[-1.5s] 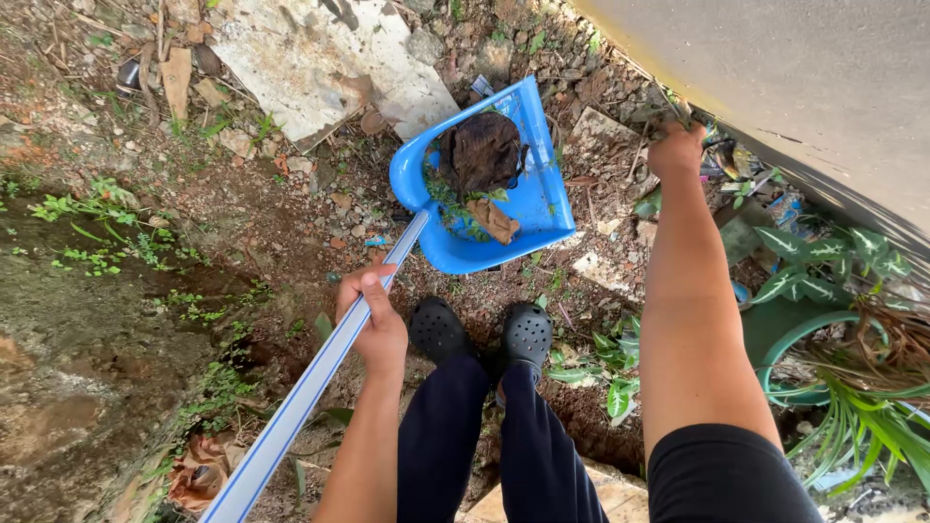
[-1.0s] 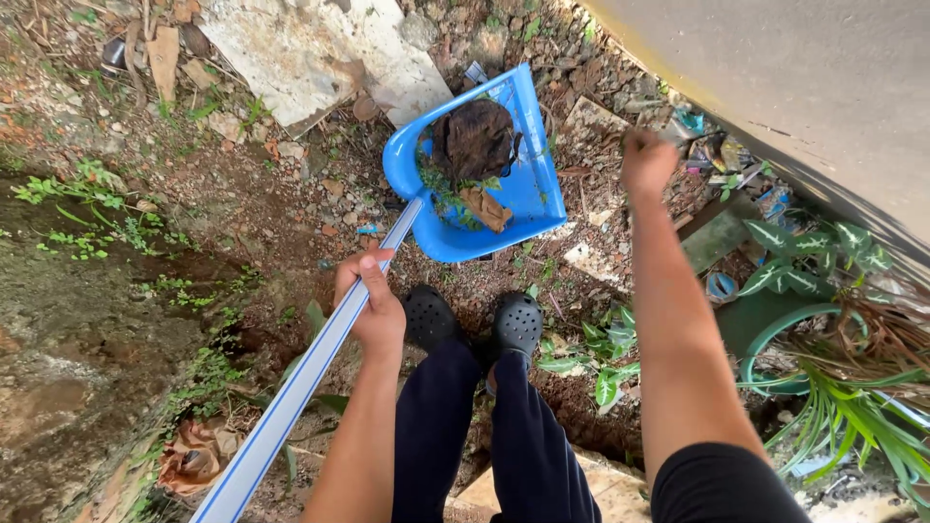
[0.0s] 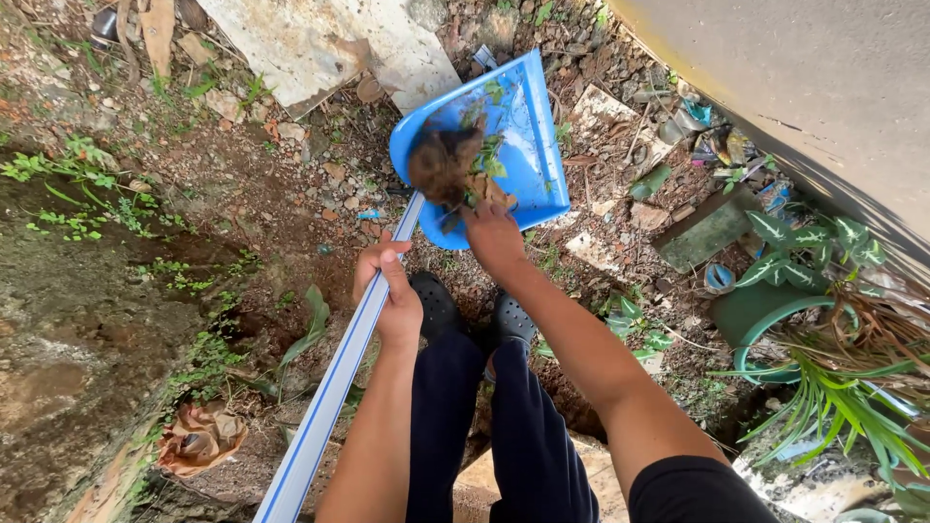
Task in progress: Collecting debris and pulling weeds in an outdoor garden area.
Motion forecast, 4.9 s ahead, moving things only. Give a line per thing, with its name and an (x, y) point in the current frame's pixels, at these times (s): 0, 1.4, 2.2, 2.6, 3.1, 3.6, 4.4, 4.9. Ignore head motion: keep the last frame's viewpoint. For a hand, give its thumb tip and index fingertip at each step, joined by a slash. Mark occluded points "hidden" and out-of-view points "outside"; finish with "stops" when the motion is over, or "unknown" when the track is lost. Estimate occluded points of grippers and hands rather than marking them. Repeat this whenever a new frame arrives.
blue long-handled dustpan: (480, 153) (502, 158) (528, 158) (510, 180) (497, 181) (498, 191) (507, 190) (525, 186)
dark brown crumpled rag: (442, 160) (506, 173) (506, 173) (490, 183) (505, 169) (521, 163) (521, 165) (524, 159)
crumpled yellow and white wrapper: (734, 144) (734, 144) (535, 207) (500, 216) stops
tan dried leaf scrap: (491, 193) (540, 197) (540, 197) hidden hidden hidden hidden hidden
left hand: (389, 253)/(402, 256) (401, 251)/(410, 252) (407, 260)/(414, 261) (425, 271)/(432, 274) (412, 271)/(422, 274) (417, 282)/(426, 284) (426, 280)/(436, 281) (432, 277)/(440, 277)
right hand: (472, 228)/(464, 206) (699, 189)/(705, 177) (544, 239)/(544, 225) (497, 171)/(499, 142) (515, 242)/(512, 221) (528, 174)/(554, 179) (544, 212)/(549, 207) (621, 204)/(627, 195)

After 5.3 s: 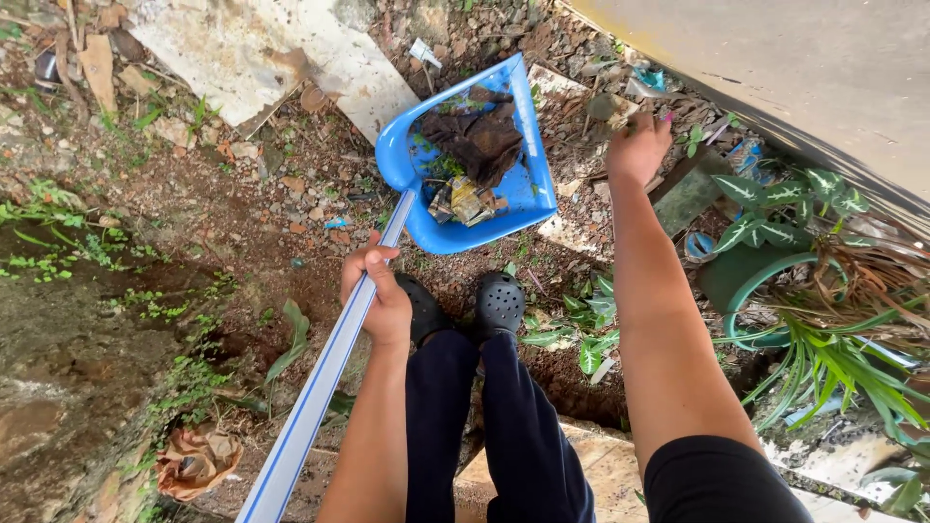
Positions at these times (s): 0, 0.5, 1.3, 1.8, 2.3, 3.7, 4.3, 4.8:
blue long-handled dustpan: (468, 160) (471, 157) (486, 167) (489, 170) (442, 213) hidden outside outside
dark brown crumpled rag: (477, 139) (477, 139) (477, 139) (477, 139) (467, 154) outside outside outside
crumpled yellow and white wrapper: (464, 200) (464, 200) (464, 200) (464, 200) (452, 214) outside outside (78, 434)
small green weed sprig: (695, 139) (695, 139) (695, 139) (599, 168) hidden hidden hidden hidden
left hand: (374, 253)/(385, 255) (375, 255)/(385, 259) (384, 258)/(392, 260) (391, 264)/(395, 265) (343, 303)/(351, 295) unknown
right hand: (625, 134)/(632, 120) (633, 102)/(645, 76) (683, 164)/(679, 129) (591, 191)/(599, 155) (532, 346)/(540, 327) outside outside outside

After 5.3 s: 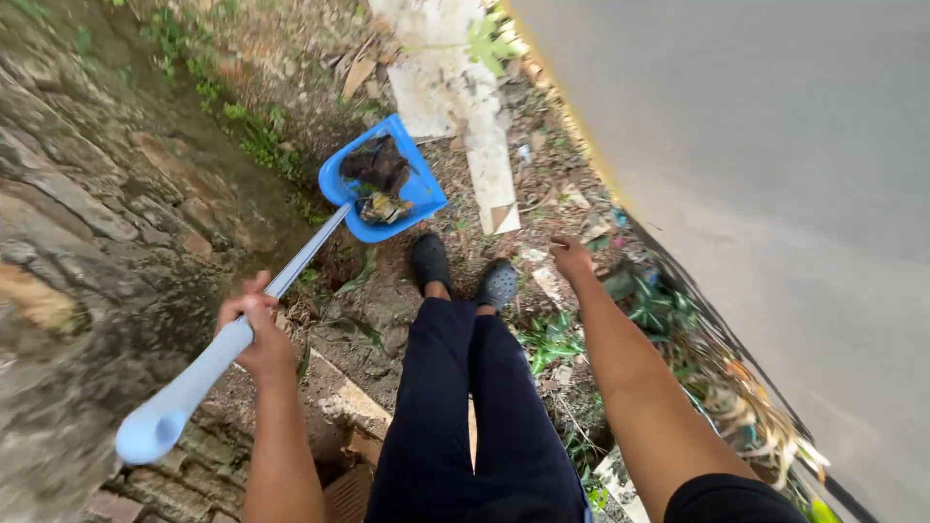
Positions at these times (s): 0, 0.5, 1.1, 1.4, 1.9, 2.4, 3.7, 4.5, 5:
blue long-handled dustpan: (381, 180) (387, 160) (358, 176) (354, 226) (377, 422) (344, 489) outside hidden hidden
dark brown crumpled rag: (375, 163) (388, 145) (358, 163) (354, 199) (371, 354) (337, 384) outside hidden hidden
large dirty white broken sheet: (453, 80) (453, 80) (443, 96) (492, 165) (702, 494) (620, 517) hidden hidden hidden
crumpled yellow and white wrapper: (382, 208) (388, 176) (362, 199) (358, 241) (386, 409) (359, 453) outside hidden hidden
left hand: (251, 297)/(260, 306) (256, 265)/(261, 285) (261, 282)/(277, 290) (281, 301)/(293, 288) (254, 481)/(279, 454) outside/(202, 478) outside unknown
right hand: (551, 247)/(554, 238) (498, 203)/(519, 191) (509, 195)/(517, 187) (586, 230)/(594, 213) (787, 438)/(760, 408) (756, 452)/(729, 425) unknown

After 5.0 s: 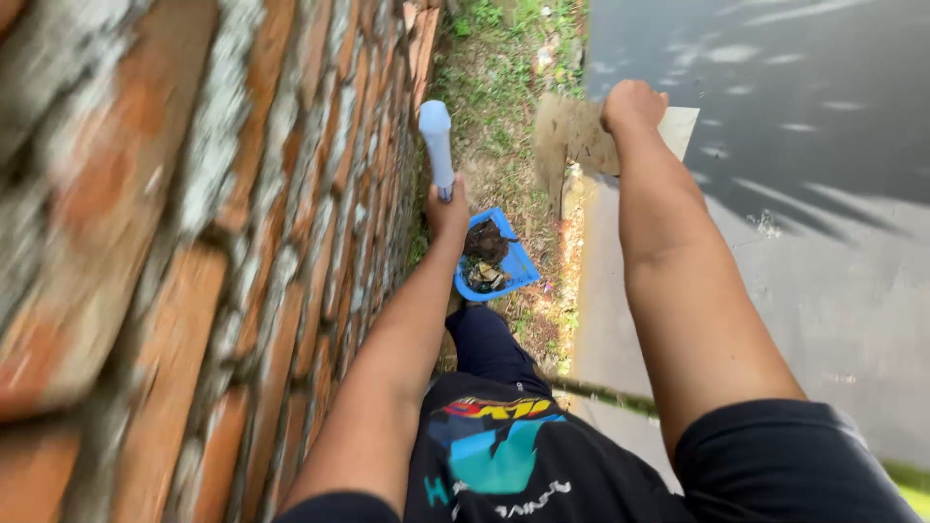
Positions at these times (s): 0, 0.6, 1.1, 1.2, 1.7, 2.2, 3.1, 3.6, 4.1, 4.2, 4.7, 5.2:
blue long-handled dustpan: (490, 257) (498, 101) (499, 5) outside outside outside outside outside outside outside outside outside
dark brown crumpled rag: (487, 241) (493, 83) outside outside outside outside outside outside outside outside outside outside
large dirty white broken sheet: (578, 138) (552, 108) (593, 34) (593, 14) outside outside outside hidden hidden hidden outside outside
crumpled yellow and white wrapper: (487, 275) (496, 115) (504, 22) (502, 12) outside outside outside outside outside outside outside outside
left hand: (461, 175)/(456, 185) (472, 81)/(471, 96) outside/(458, 15) outside/(453, 5) outside outside outside outside outside outside outside outside
right hand: (620, 108)/(620, 103) (613, 136)/(609, 134) (666, 80)/(666, 71) (667, 60)/(666, 51) outside outside outside outside outside outside outside outside

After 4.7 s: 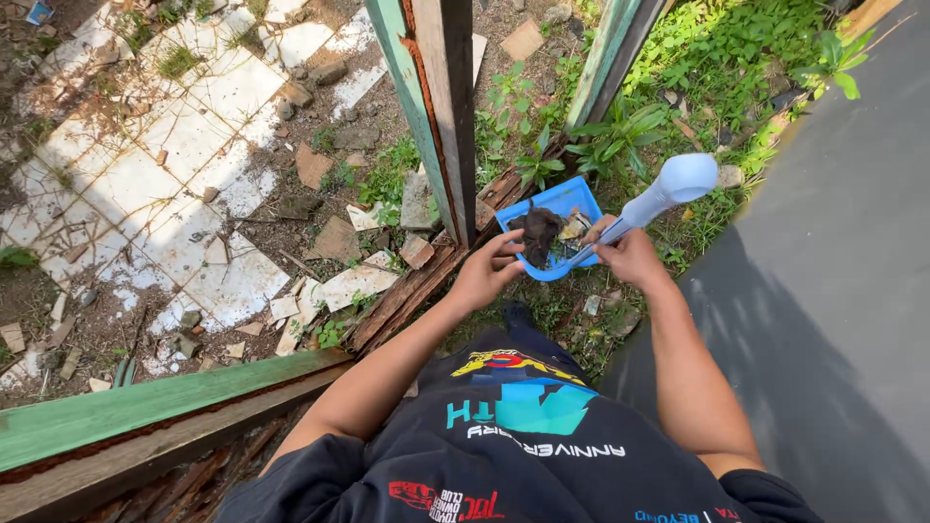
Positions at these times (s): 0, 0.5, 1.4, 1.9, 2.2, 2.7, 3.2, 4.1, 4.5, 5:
blue long-handled dustpan: (552, 228) (518, 98) (484, 68) (471, 25) (463, 5) (465, 12) (489, 39) (557, 221) (547, 318) (420, 349)
dark brown crumpled rag: (538, 232) (504, 108) (485, 84) (480, 68) (483, 92) (483, 92) hidden hidden hidden hidden
crumpled yellow and white wrapper: (574, 228) (536, 93) (498, 59) hidden hidden hidden hidden hidden hidden hidden
left hand: (523, 267)/(520, 231) (458, 255)/(452, 241) (471, 231)/(466, 220) (468, 236)/(462, 225) (464, 236)/(458, 225) (466, 233)/(461, 222) (452, 252)/(450, 238) (449, 326)/(456, 315) (469, 338)/(476, 322) (460, 374)/(456, 355)
right hand: (595, 245)/(593, 238) (564, 105)/(561, 93) (561, 171)/(559, 168) (572, 170)/(570, 132) (574, 165)/(573, 126) (583, 176)/(588, 142) (598, 195)/(586, 184) (621, 411)/(602, 404) (549, 341)/(538, 345) (460, 360)/(445, 362)

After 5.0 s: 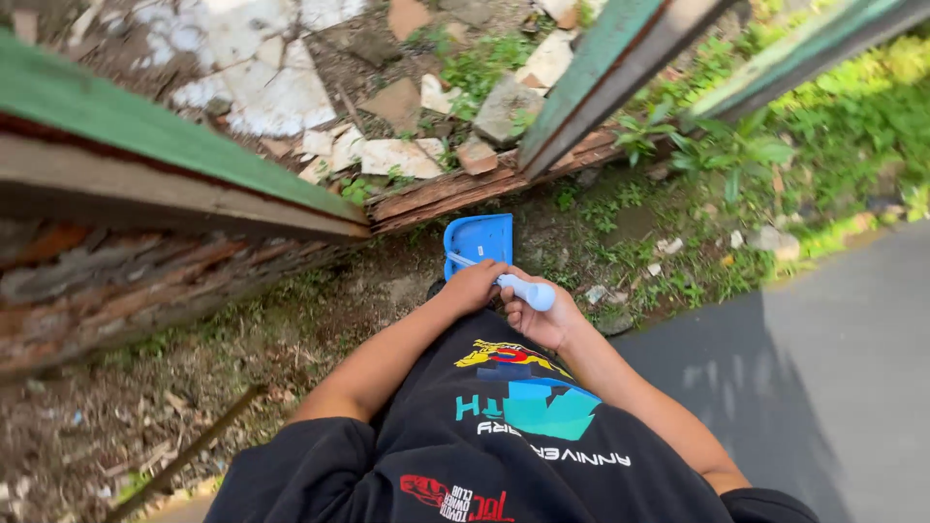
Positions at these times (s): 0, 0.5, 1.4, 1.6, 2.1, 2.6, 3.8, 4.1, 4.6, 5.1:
blue long-handled dustpan: (480, 245) (369, 336) (281, 461) (257, 471) (153, 502) outside outside outside outside outside
left hand: (499, 289)/(505, 269) (391, 348)/(381, 340) (230, 477)/(238, 480) (214, 490)/(221, 490) outside outside outside outside outside outside
right hand: (523, 274)/(506, 268) (463, 270)/(450, 270) (284, 312)/(272, 312) (220, 344)/(207, 346) (67, 435)/(66, 442) outside outside outside outside outside

